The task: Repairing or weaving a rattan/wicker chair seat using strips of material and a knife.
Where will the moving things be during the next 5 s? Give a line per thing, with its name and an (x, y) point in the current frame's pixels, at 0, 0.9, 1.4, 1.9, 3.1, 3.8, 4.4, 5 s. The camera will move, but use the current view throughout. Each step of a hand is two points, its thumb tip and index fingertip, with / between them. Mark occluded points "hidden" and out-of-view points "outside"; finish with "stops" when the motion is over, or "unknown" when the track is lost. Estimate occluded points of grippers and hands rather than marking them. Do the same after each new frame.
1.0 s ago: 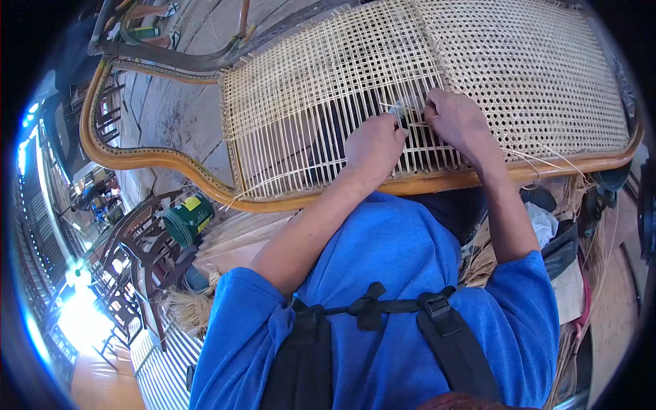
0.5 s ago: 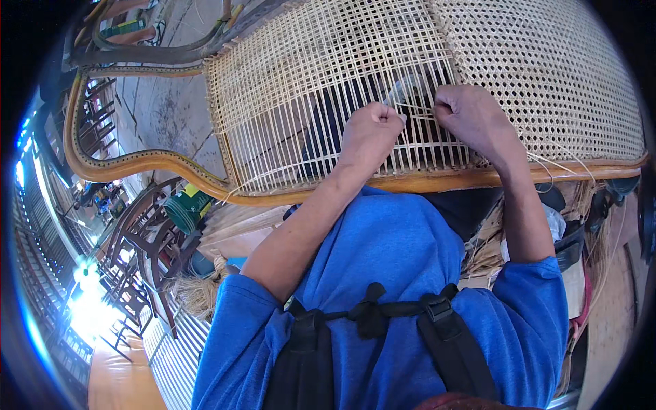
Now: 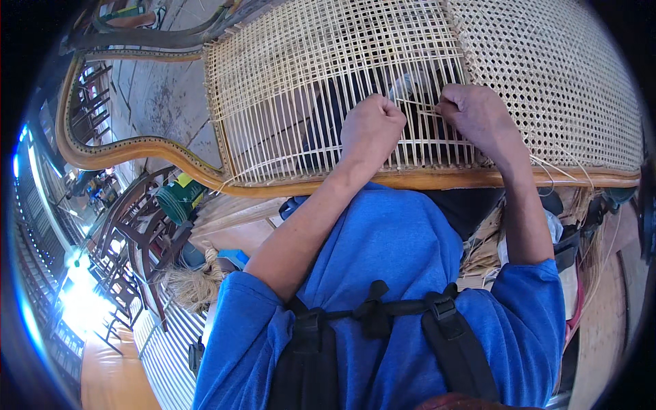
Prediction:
thin pale rattan strip: (420, 105) (399, 102) (401, 105) (395, 105) (389, 108) (387, 107) (383, 108) (378, 108)
left hand: (390, 110)/(389, 114) (382, 116)/(379, 114) (376, 118)/(376, 121) (374, 119)/(369, 121) (358, 122)/(357, 126) (354, 121)/(349, 126) (344, 124)/(343, 125) (342, 126)/(335, 124)
right hand: (440, 106)/(450, 107) (418, 100)/(429, 99) (423, 100)/(429, 102) (418, 102)/(423, 99) (419, 99)/(430, 102) (423, 101)/(431, 106) stops

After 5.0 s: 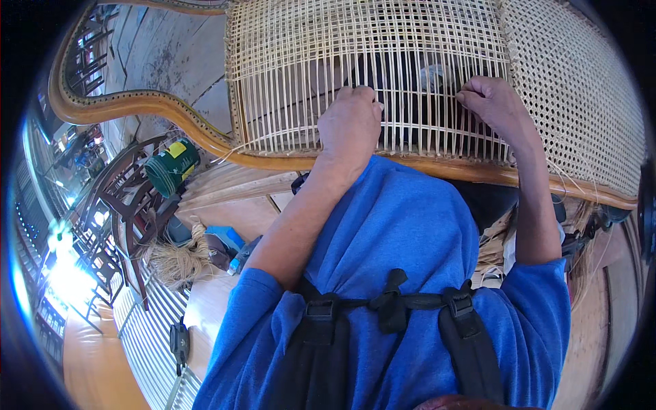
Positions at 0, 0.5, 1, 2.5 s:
thin pale rattan strip: (418, 92) (412, 91) (411, 89) (391, 93)
left hand: (377, 104)/(368, 100) (369, 102)/(362, 100) (357, 95)/(363, 88) (366, 103)/(358, 99)
right hand: (463, 94)/(468, 102) (459, 88)/(467, 92) (456, 88)/(465, 89) (410, 96)/(413, 96)

